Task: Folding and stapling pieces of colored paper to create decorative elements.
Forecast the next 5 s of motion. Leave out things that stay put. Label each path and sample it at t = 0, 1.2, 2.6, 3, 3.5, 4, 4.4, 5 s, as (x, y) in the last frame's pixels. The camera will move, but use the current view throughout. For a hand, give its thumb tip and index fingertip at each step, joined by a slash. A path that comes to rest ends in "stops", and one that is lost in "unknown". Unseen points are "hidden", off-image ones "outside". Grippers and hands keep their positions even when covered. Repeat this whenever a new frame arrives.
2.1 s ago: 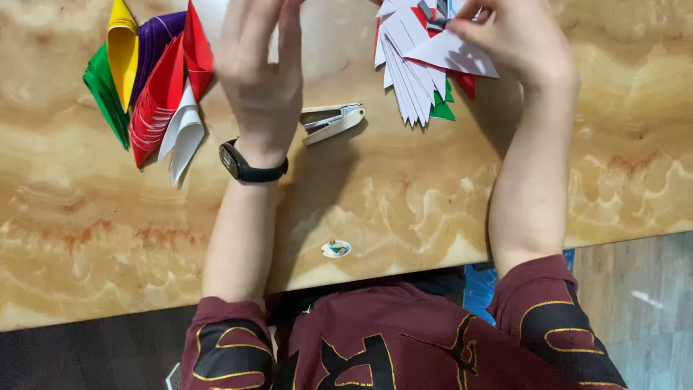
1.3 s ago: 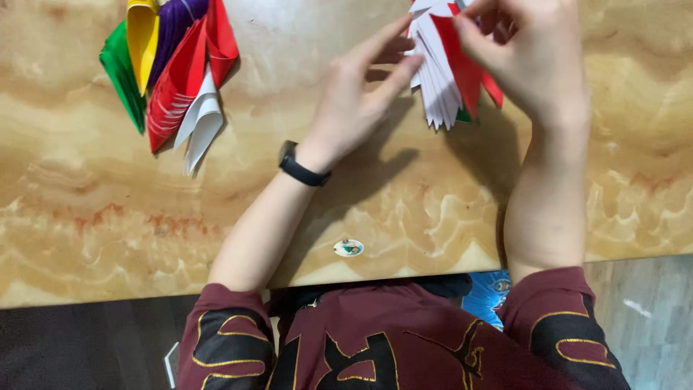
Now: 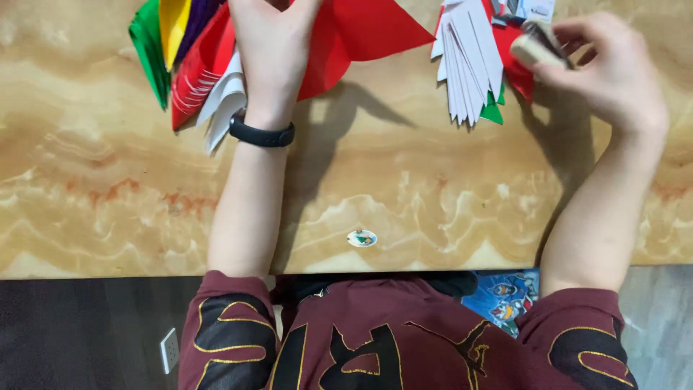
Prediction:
cream stapler: (539, 49) (520, 54) stops
red paper piece with white back: (349, 35) (401, 112) (413, 63) (440, 27) (449, 47) (458, 48) (452, 55) (456, 56)
left hand: outside (369, 130)/(385, 130) (420, 57)/(429, 42) (450, 24)/(440, 20) (456, 58)/(466, 45) (473, 67)/(468, 44) (462, 71)/(462, 53) (429, 53)/(424, 49)
right hand: (540, 67)/(556, 31) (419, 149)/(426, 147) (435, 77)/(440, 45) (465, 35)/outside (486, 22)/(491, 9) (489, 17)/(485, 9) (503, 15)/(498, 3) (497, 11)/outside

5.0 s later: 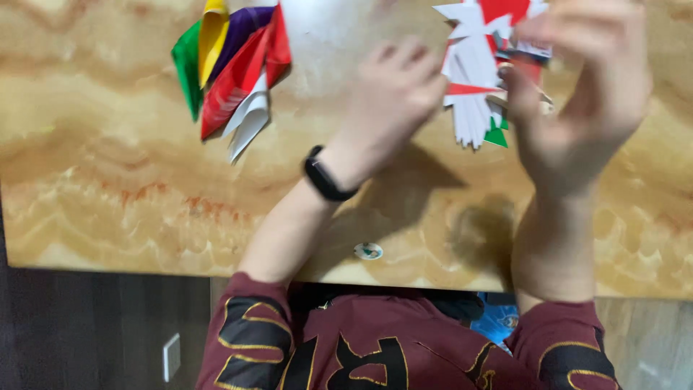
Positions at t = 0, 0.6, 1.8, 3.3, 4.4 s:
red paper piece with white back: (460, 89) (402, 74) (494, 97) (455, 75) (456, 114)
left hand: (435, 85)/(431, 81) (460, 88)/(451, 93) (464, 85)/(458, 87) (462, 89)/(465, 70) (475, 118)/(468, 103)
right hand: (497, 58)/(525, 31) (347, 227)/(324, 187) (337, 213)/(336, 180) (493, 73)/(499, 41) (507, 71)/(515, 61)

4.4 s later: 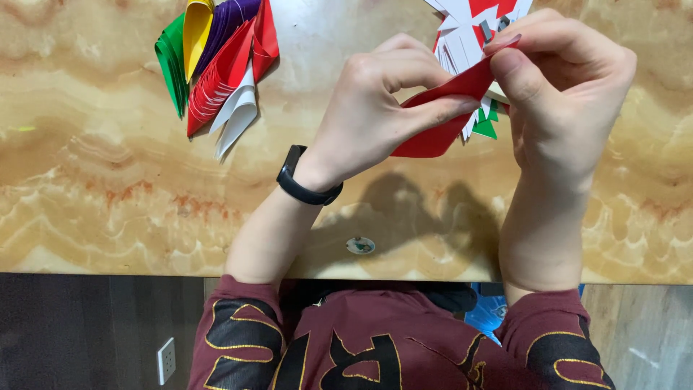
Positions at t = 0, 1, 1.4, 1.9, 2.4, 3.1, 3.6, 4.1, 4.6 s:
red paper piece with white back: (446, 106) (488, 100) (487, 103) (428, 127) (359, 51) (411, 47) (452, 96) (455, 98) (442, 71)
left hand: (465, 109)/(458, 94) (464, 108)/(464, 101) (464, 107)/(464, 102) (462, 87)/(469, 64) (363, 16)/(365, 16) (423, 48)/(423, 27) (431, 77)/(428, 74) (434, 78)/(429, 76) (445, 82)/(443, 69)
right hand: (496, 61)/(504, 50) (594, 21)/(597, 28) (585, 28)/(585, 38) (457, 89)/(470, 90) (454, 94)/(461, 89) (464, 54)/(486, 25) (330, 208)/(314, 177) (338, 210)/(323, 189) (450, 108)/(459, 40)

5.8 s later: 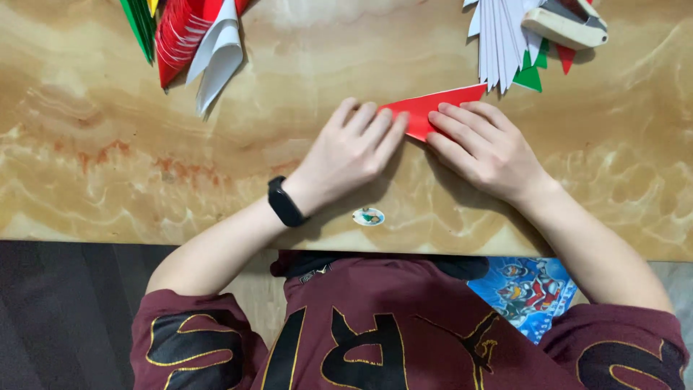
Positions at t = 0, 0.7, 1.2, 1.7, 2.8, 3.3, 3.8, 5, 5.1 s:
red paper piece with white back: (424, 110) (429, 101) (423, 101) (423, 102) (424, 106) (443, 99) (420, 107) (412, 99) (410, 102)
left hand: (397, 130)/(405, 114) (406, 120)/(402, 119) (397, 114)/(395, 115) (395, 115)/(392, 111) (400, 109)/(393, 112) (407, 109)/(399, 113) (380, 120)/(369, 125) (416, 165)/(411, 112) (410, 161)/(395, 101)
right hand: (428, 140)/(427, 131) (439, 126)/(434, 102) (440, 122)/(435, 94) (438, 128)/(436, 102) (438, 122)/(431, 97) (427, 143)/(412, 104) (432, 145)/(420, 96) (428, 139)/(414, 92) (429, 138)/(416, 91)

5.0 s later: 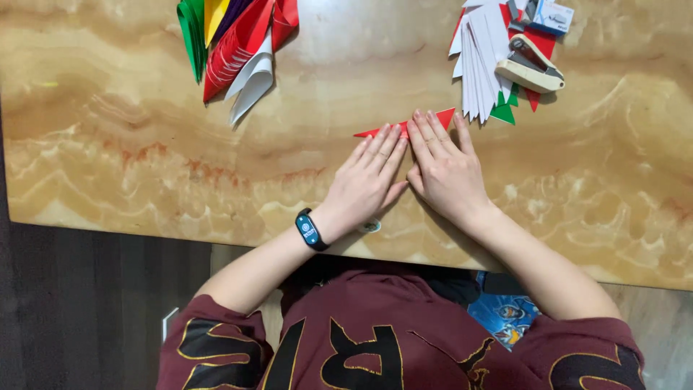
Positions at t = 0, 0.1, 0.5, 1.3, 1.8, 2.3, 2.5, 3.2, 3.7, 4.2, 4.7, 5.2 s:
red paper piece with white back: (407, 126) (406, 128) (415, 132) (417, 131) (440, 88) (438, 105) (448, 138) (432, 137) (433, 131) (437, 133) (442, 117) (444, 126)
left hand: (409, 181)/(405, 135) (404, 177)/(393, 126) (393, 173)/(389, 132) (380, 159)/(383, 117) (418, 32)/(439, 3) (455, 66)/(468, 65) (476, 106)/(482, 113) (477, 106)/(489, 103) (476, 94)/(484, 95) (478, 99)/(489, 103) (468, 64)/(481, 56) (439, 32)/(450, 17)
right hand: (420, 159)/(408, 120) (421, 159)/(410, 119) (420, 181)/(434, 134) (427, 147)/(426, 138) (464, 96)/(457, 97) (494, 55)/(490, 50) (496, 82)/(487, 76) (504, 86)/(505, 74) (515, 75)/(514, 65) (501, 83)/(508, 82) (468, 98)/(467, 98) (458, 117)/(464, 121)

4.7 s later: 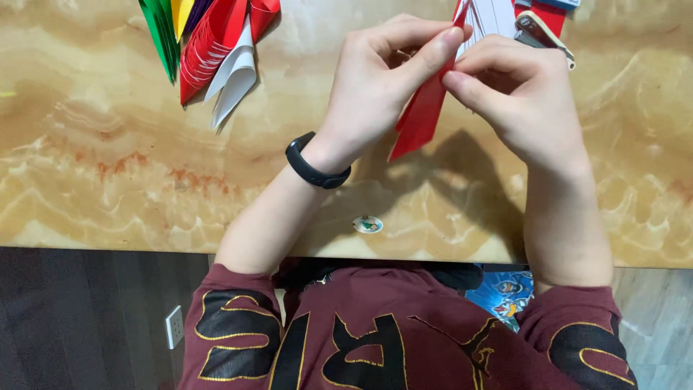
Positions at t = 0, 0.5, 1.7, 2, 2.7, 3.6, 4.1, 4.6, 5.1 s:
red paper piece with white back: (428, 103) (430, 113) (450, 25) outside outside outside (495, 29) outside outside
left hand: (450, 45)/(463, 36) (418, 13)/outside (440, 31)/outside outside outside outside outside outside (523, 6)/outside
right hand: (452, 82)/(451, 82) (443, 102)/(450, 106) (469, 44)/(450, 32) outside outside outside (502, 42)/(515, 26) (558, 27)/(564, 11) (582, 3)/outside

